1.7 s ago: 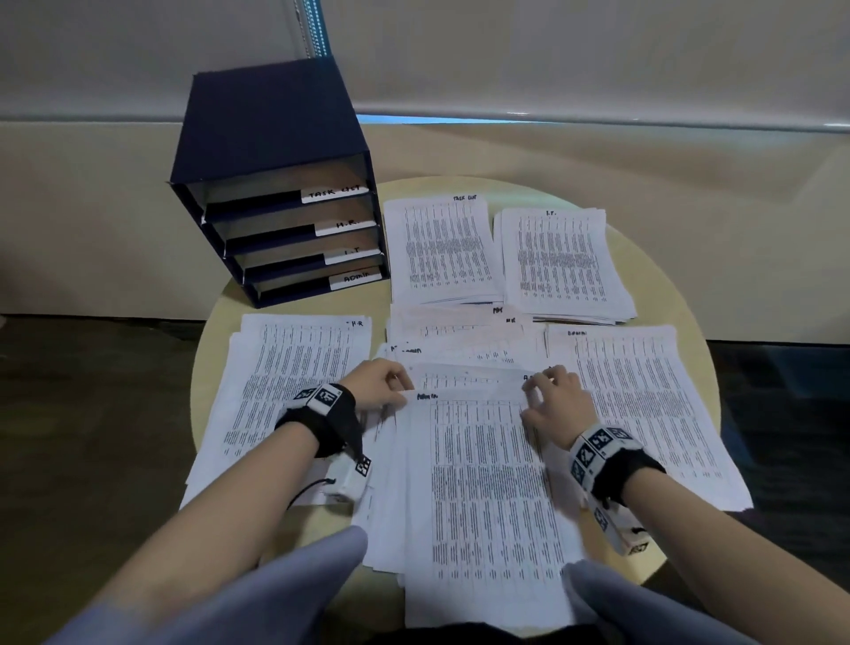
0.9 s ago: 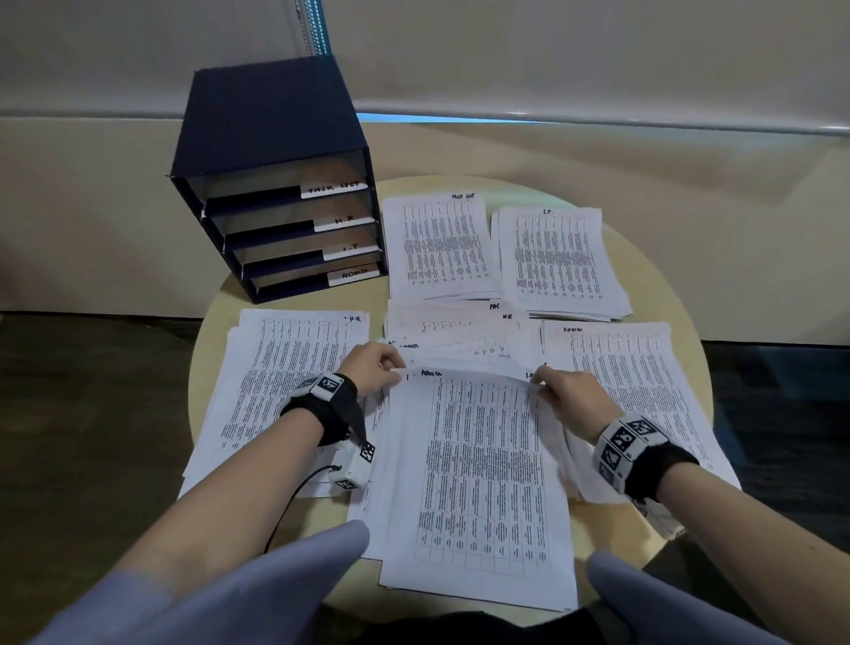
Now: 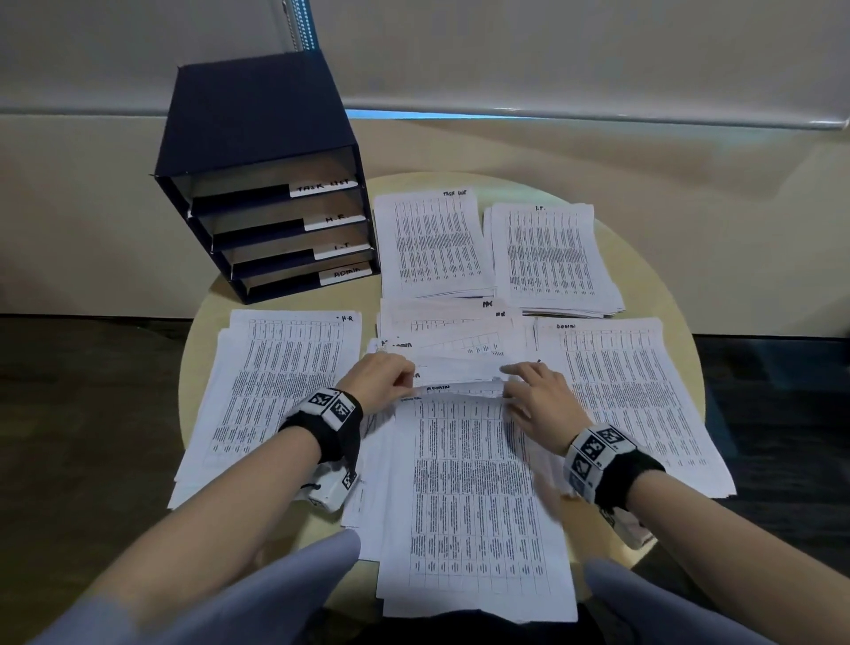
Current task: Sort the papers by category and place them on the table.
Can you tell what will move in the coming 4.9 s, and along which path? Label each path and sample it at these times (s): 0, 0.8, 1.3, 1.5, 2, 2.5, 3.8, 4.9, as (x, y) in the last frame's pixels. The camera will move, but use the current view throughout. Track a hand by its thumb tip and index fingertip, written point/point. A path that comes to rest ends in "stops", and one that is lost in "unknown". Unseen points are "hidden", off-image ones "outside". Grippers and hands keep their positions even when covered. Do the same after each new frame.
printed sheets marked Admin: (474, 489) (472, 490) (474, 491) (474, 489) (463, 489) (467, 487) (491, 452) (500, 464)
left hand: (413, 387)/(405, 389) (415, 387)/(412, 386) (401, 357)/(412, 337) (409, 360)/(422, 349) (385, 348)/(394, 332) (399, 304)/(400, 305) (408, 339)/(397, 351) (421, 350)/(408, 351)
right hand: (505, 412)/(506, 406) (505, 420)/(497, 406) (512, 414)/(489, 388) (503, 406)/(498, 401) (483, 401)/(472, 389) (483, 399)/(476, 394) (509, 364)/(510, 364) (526, 375)/(536, 380)

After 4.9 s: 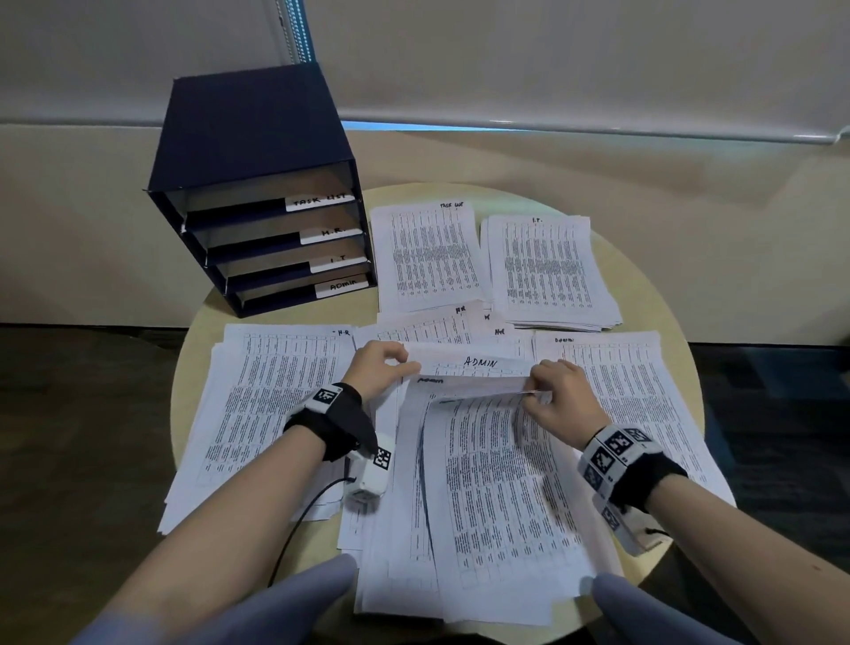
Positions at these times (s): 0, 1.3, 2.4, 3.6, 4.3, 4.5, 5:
printed sheets marked Admin: (499, 484) (478, 453) (439, 300) (585, 350) (627, 418) stops
printed sheets marked H.R.: hidden hidden (443, 483) (443, 483) (448, 514) stops
left hand: (419, 366)/(405, 367) (419, 371)/(421, 358) (380, 288)/(351, 268) (432, 416)/(426, 384) (433, 417)/(424, 419) (432, 419)/(419, 421) (423, 403)/(424, 389)
right hand: (525, 392)/(535, 397) (513, 372)/(511, 355) (491, 285)/(499, 284) (664, 419)/(661, 415) (497, 417)/(499, 406) (484, 412)/(491, 425) (508, 428)/(510, 443)

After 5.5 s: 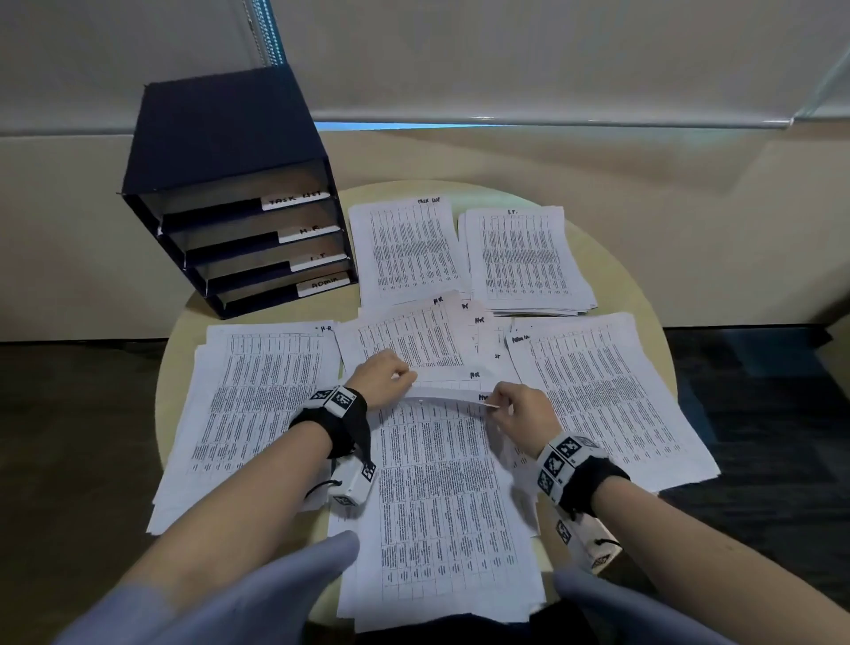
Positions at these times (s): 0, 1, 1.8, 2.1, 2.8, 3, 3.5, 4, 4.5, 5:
printed sheets marked H.R.: (442, 492) (453, 473) (453, 463) (454, 463) (454, 463) (454, 462) (452, 464) (452, 455) (457, 457) (458, 460)
left hand: (415, 372)/(400, 391) (360, 338)/(361, 318) (363, 324)/(372, 312) (365, 329)/(375, 319) (365, 333)/(379, 320) (369, 337)/(376, 326) (373, 344)/(376, 338) (400, 361)/(392, 373) (405, 354)/(408, 361) (395, 326)/(410, 317)
right hand: (489, 407)/(491, 411) (503, 390)/(502, 393) (487, 373)/(493, 382) (490, 374)/(498, 383) (489, 373)/(494, 381) (488, 374)/(495, 383) (484, 377)/(492, 385) (480, 367)/(478, 370) (489, 371)/(491, 362) (494, 380)/(495, 372)

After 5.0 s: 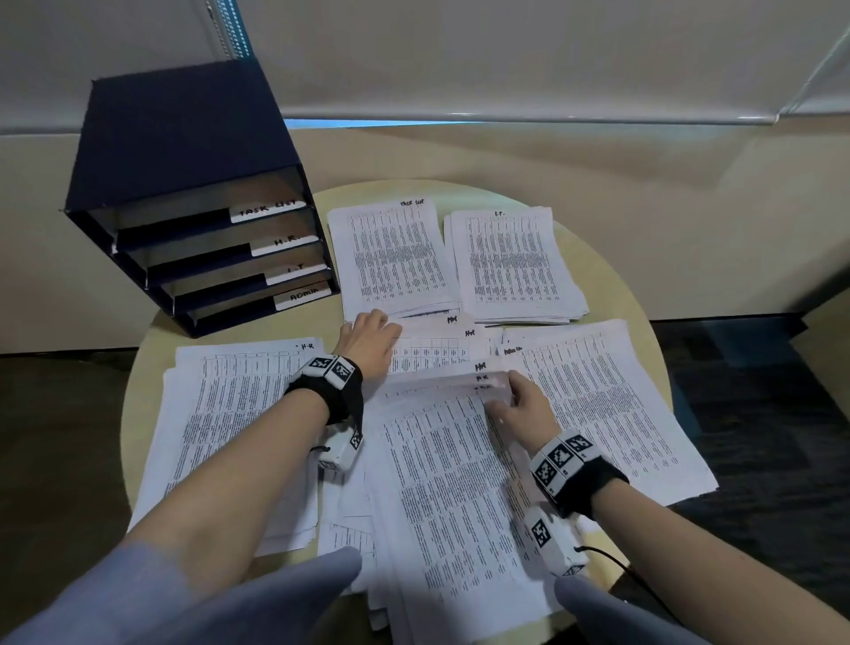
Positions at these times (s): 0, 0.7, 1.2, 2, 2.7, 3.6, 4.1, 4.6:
printed sheets marked H.R.: (454, 492) (449, 493) (445, 494) (454, 498) (449, 320) (302, 346) (254, 444) (236, 445)
printed sheets marked I.T.: hidden hidden hidden hidden (448, 474) (449, 445) (434, 453) (457, 485)
left hand: (382, 343)/(397, 332) (370, 351)/(379, 353) (382, 350)/(379, 341) (400, 412)/(401, 409) (373, 306)/(368, 285) (234, 370)/(241, 345) (210, 433)/(178, 400) (363, 388)/(370, 363)
right hand: (488, 400)/(489, 392) (484, 399)/(484, 401) (473, 399)/(480, 401) (491, 411)/(481, 396) (508, 293)/(514, 279) (490, 397)/(488, 380) (482, 413)/(491, 398) (496, 435)/(507, 423)

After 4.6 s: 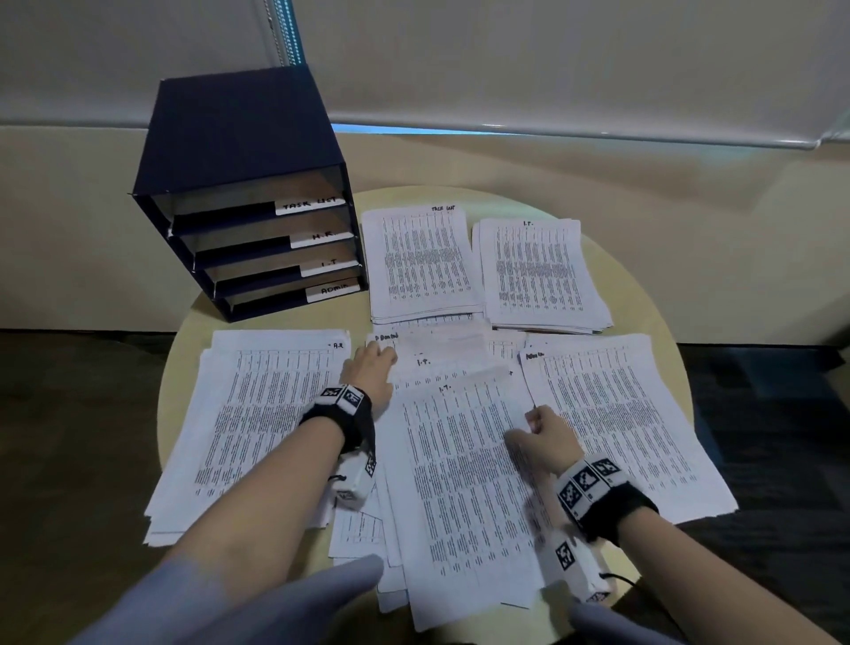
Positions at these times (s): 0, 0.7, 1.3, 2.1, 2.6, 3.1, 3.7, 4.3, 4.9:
printed sheets marked I.T.: (471, 481) (469, 481) (475, 483) (483, 511) (475, 500) stops
left hand: (386, 381)/(394, 358) (397, 386)/(392, 387) (407, 388)/(401, 392) (399, 371)/(448, 335) (405, 380)/(399, 388) (434, 370)/(433, 368) (401, 348)/(410, 317) (405, 396)/(410, 383) (420, 368)/(425, 365)
right hand: (513, 436)/(524, 425) (504, 402)/(504, 402) (507, 401)/(508, 400) (525, 419)/(528, 421) (517, 420)/(523, 391) (516, 420)/(525, 419) (500, 410)/(508, 409) (506, 413)/(515, 413) (507, 415)/(512, 417)

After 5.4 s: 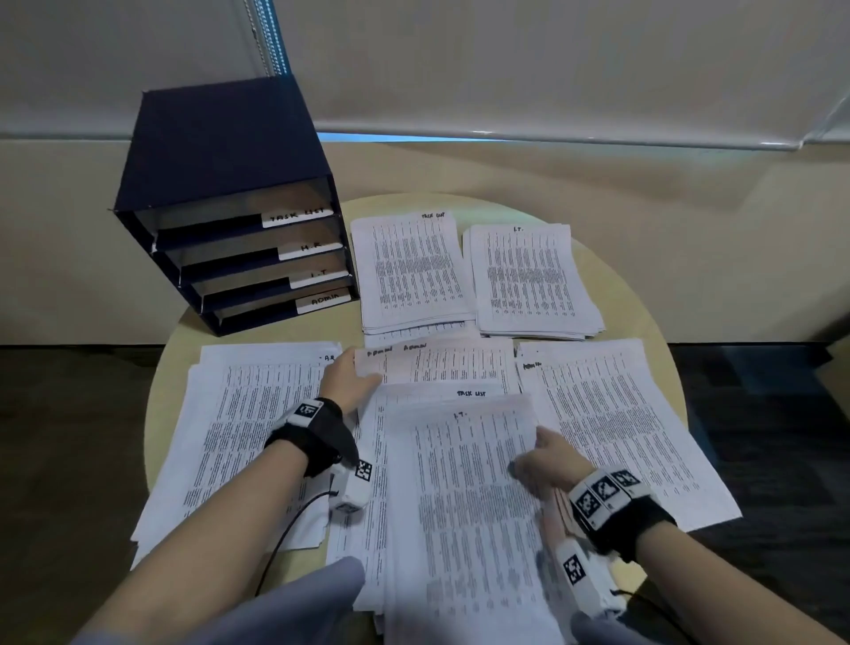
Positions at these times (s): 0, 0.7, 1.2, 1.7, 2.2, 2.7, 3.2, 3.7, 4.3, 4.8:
printed sheets marked I.T.: (470, 516) (559, 323) (529, 267) (531, 278) stops
printed sheets marked Task List: (445, 485) (445, 485) (445, 485) (445, 485) (427, 516) (436, 505) (437, 529) (429, 531) (430, 528) (442, 514)
left hand: (379, 374)/(367, 355) (382, 374)/(351, 354) (380, 396)/(350, 360) (370, 390)/(354, 364) (374, 386)/(362, 341) (412, 385)/(393, 414) (373, 419)/(378, 412) (387, 428)/(381, 422) (397, 419)/(396, 416) (383, 379)/(383, 363)
right hand: (514, 478)/(516, 449) (617, 341)/(614, 327) (580, 241)/(590, 211) (479, 419)/(479, 389) (493, 414)/(489, 409) (501, 409)/(504, 406) (504, 447)/(500, 447) (485, 435)/(483, 434) (488, 437)/(479, 418) (494, 421)/(486, 403)

